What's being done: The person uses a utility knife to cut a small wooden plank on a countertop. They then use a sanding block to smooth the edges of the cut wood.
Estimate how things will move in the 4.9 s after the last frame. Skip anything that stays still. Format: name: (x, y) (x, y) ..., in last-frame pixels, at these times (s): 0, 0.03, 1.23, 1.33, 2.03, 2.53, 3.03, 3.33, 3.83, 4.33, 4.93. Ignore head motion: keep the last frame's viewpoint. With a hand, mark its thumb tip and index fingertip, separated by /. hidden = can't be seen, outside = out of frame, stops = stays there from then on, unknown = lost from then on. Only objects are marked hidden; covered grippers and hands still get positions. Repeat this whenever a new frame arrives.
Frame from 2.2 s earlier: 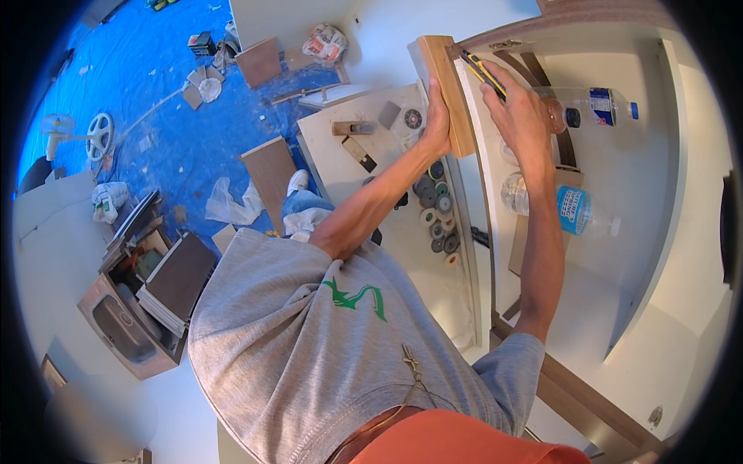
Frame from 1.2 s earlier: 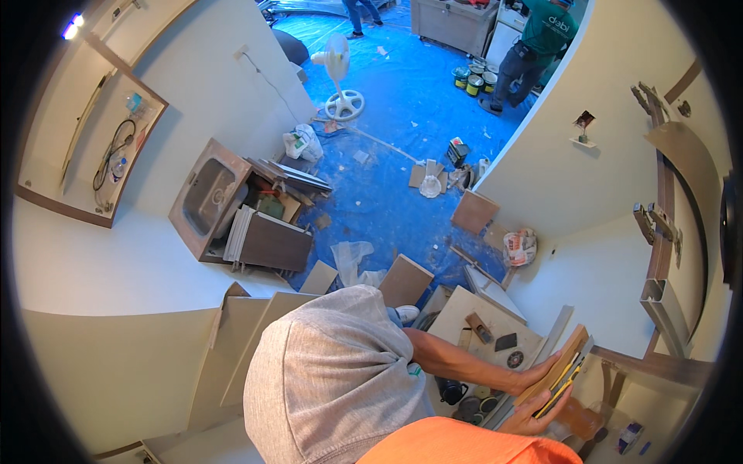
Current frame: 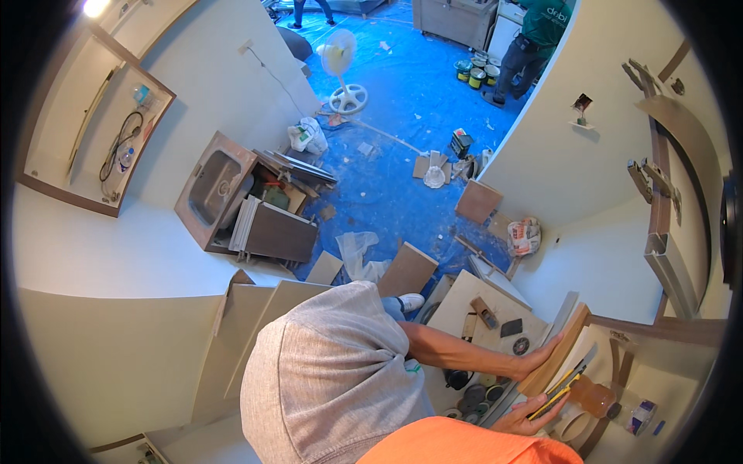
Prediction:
wooden block: (557, 350) (557, 351) (559, 351) (559, 350) (558, 351) (558, 350) (560, 349) (560, 350) (557, 353) (547, 373) (536, 388)
yellow and black utility knife: (557, 394) (557, 396) (590, 341) (590, 339) (590, 339) (594, 336) (592, 341) (586, 353) (573, 371) (552, 397) (537, 412)
left hand: (561, 333)/(572, 361) (560, 333)/(572, 361) (558, 328)/(576, 349) (558, 328)/(577, 348) (558, 329)/(577, 348) (560, 329)/(576, 350) (562, 328)/(575, 350) (560, 327)/(576, 347) (557, 331)/(573, 351) (549, 348)/(563, 368) (536, 364)/(551, 388)
right hand: (545, 399)/(567, 395) (545, 400)/(566, 397) (584, 349)/(598, 336) (585, 348)/(598, 334) (586, 349)/(597, 337) (591, 341)/(601, 331) (589, 347)/(600, 331) (581, 364)/(591, 350) (566, 381)/(580, 366) (544, 406)/(562, 390) (527, 424)/(544, 411)

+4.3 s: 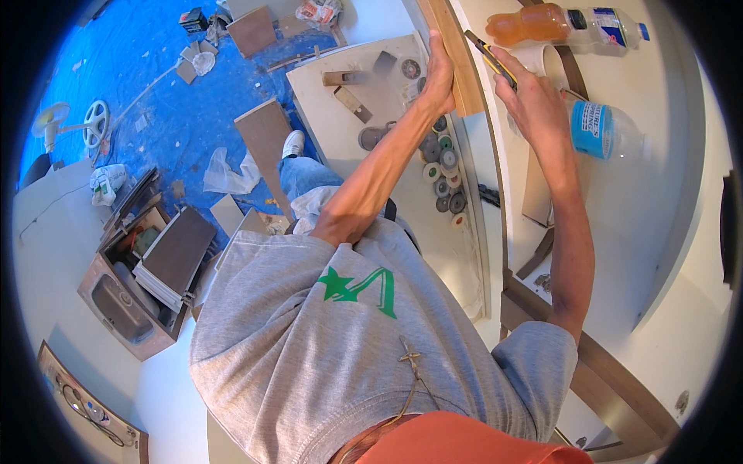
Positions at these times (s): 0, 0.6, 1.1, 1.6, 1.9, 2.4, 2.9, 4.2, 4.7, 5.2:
wooden block: (460, 53) (467, 75) (469, 83) (469, 90) (469, 92) (472, 103) (477, 126) (476, 131) (466, 124) (435, 100)
yellow and black utility knife: (495, 61) (499, 89) (502, 101) (502, 110) (505, 122) (507, 134) (509, 151) (514, 183) (497, 192) (464, 155)
left hand: (431, 30)/(470, 37) (438, 53)/(482, 63) (441, 59)/(485, 74) (444, 68)/(486, 79) (444, 70)/(484, 80) (446, 80)/(488, 92) (454, 105)/(494, 117) (458, 117)/(461, 112) (447, 107)/(479, 121) (413, 80)/(447, 90)
right hand: (498, 77)/(495, 48) (504, 109)/(504, 82) (505, 122)/(505, 94) (508, 131)/(505, 100) (508, 138)/(507, 107) (511, 156)/(513, 126) (511, 173)/(514, 142) (516, 204)/(522, 176) (499, 211)/(510, 185) (461, 173)/(470, 145)

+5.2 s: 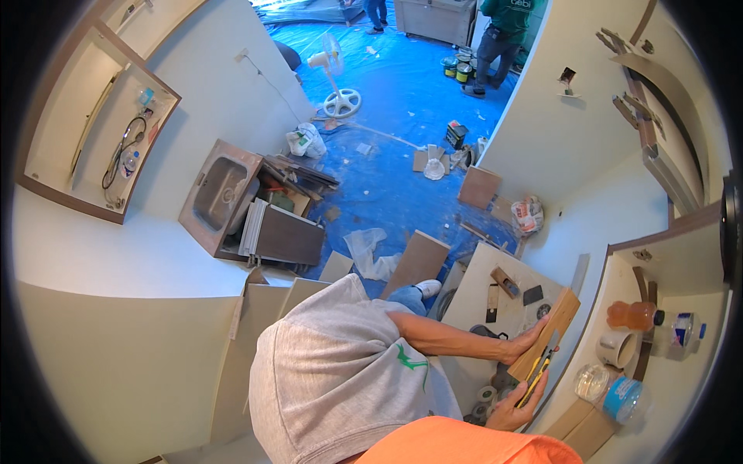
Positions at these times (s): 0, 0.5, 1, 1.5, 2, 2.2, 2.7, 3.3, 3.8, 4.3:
wooden block: (547, 336) (550, 306) (551, 301) (545, 314) (534, 338) (530, 341) (528, 348) (531, 346) (535, 314) (537, 310)
yellow and black utility knife: (536, 376) (547, 336) (550, 329) (543, 351) (538, 379) (534, 387) (530, 396) (534, 387) (540, 350) (544, 345)
left hand: (547, 314)/(558, 335) (551, 283)/(560, 308) (552, 277)/(562, 297) (547, 290)/(555, 318) (537, 316)/(545, 340) (535, 320)/(542, 343) (535, 328)/(539, 351) (537, 324)/(543, 347) (537, 291)/(548, 314) (538, 288)/(548, 312)
right hand: (526, 384)/(544, 374) (538, 346)/(555, 336) (540, 337)/(556, 328) (537, 357)/(552, 348) (532, 386)/(548, 377) (526, 393)/(541, 385) (520, 404)/(535, 395) (525, 393)/(541, 385) (532, 360)/(548, 348) (535, 354)/(549, 344)

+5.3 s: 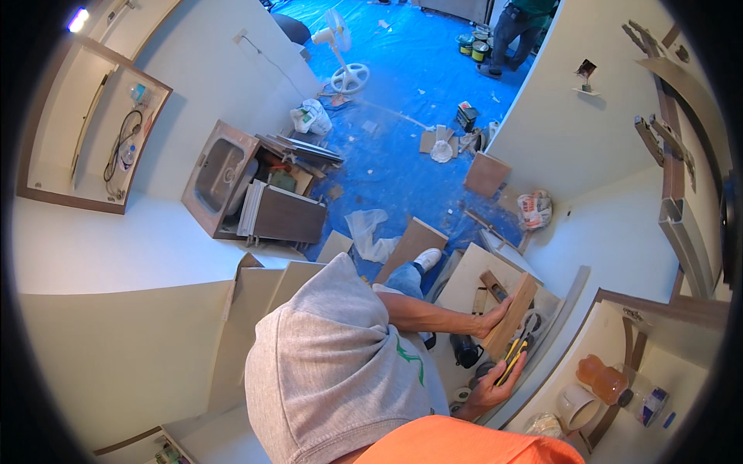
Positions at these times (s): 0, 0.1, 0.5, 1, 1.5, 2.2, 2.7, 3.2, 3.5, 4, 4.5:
wooden block: (511, 318) (511, 316) (513, 295) (515, 280) (512, 283) (467, 275) (420, 264) (379, 199) (361, 176) (375, 191) (357, 201)
yellow and black utility knife: (512, 358) (512, 355) (518, 330) (527, 312) (526, 313) (497, 308) (472, 312) (463, 187) (451, 163) (445, 148) (421, 133)
left hand: (512, 295)/(521, 319) (512, 292)/(519, 318) (514, 272)/(524, 296) (516, 258)/(527, 283) (512, 261)/(524, 286) (467, 255)/(477, 280) (413, 244)/(433, 265) (364, 187)/(388, 192) (343, 166)/(368, 168) (359, 180)/(382, 183) (336, 196)/(361, 191)
right hand: (505, 363)/(523, 355) (506, 360)/(522, 352) (510, 338)/(526, 330) (519, 320)/(536, 309) (519, 317)/(537, 307) (489, 315)/(507, 304) (464, 322)/(479, 311) (462, 199)/(470, 181) (450, 173)/(457, 156) (446, 156)/(450, 141) (424, 142)/(422, 125)

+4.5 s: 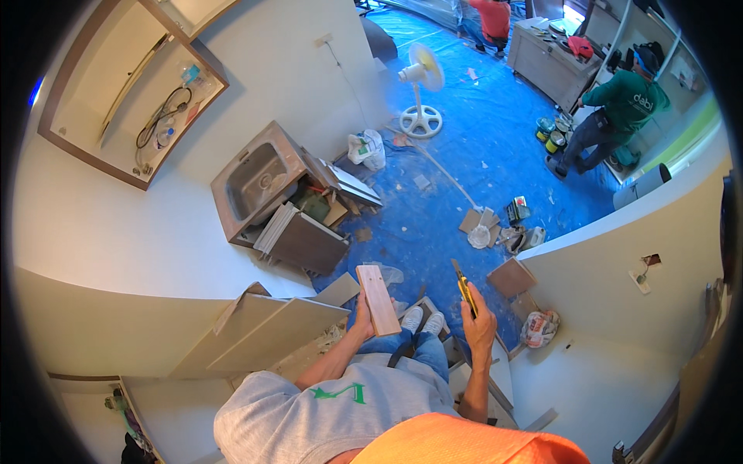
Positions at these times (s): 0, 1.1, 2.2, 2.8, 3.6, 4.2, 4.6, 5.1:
wooden block: (378, 300) (408, 298) (426, 312) (433, 400) outside stops
yellow and black utility knife: (467, 292) (487, 326) (468, 366) (416, 460) outside stops
left hand: (361, 289)/(386, 290) (397, 281)/(419, 292) (420, 292)/(438, 309) (440, 387)/(446, 403) outside stops
right hand: (465, 303)/(472, 284) (482, 336)/(494, 321) (461, 374)/(478, 362) (403, 462)/(423, 462) outside stops

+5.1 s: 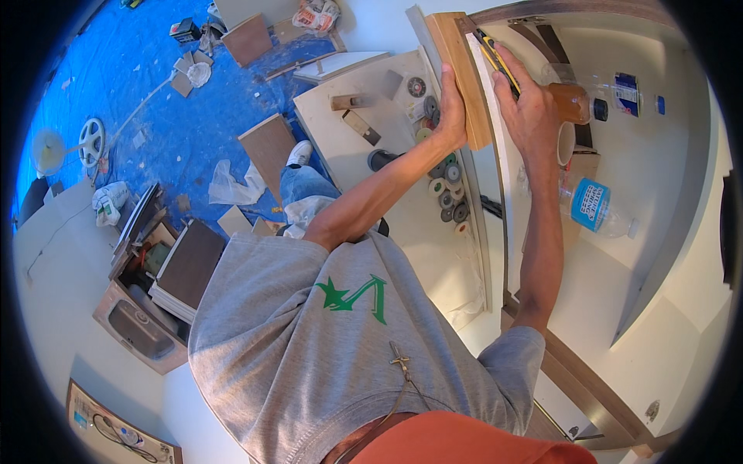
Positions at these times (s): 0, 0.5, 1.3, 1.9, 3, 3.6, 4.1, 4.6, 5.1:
wooden block: (466, 79) (465, 80) (464, 79) (468, 84) (492, 265) (554, 227) (565, 243) stops
yellow and black utility knife: (497, 60) (494, 60) (497, 57) (502, 79) (505, 298) (481, 313) (506, 275) (490, 271) (473, 262)
left hand: (441, 62)/(481, 64) (443, 62)/(482, 63) (442, 61)/(484, 64) (443, 66)/(483, 66) (504, 272)/(499, 254) (578, 205)/(581, 201) (505, 292)/(509, 280) (483, 283)/(485, 270) (477, 264)/(468, 265)
right hand: (498, 74)/(500, 48) (497, 71)/(497, 46) (500, 67)/(497, 41) (508, 98)/(508, 71) (505, 305)/(503, 292) (470, 319)/(478, 316) (490, 290)/(502, 279) (475, 288)/(480, 282) (460, 278)/(470, 278)

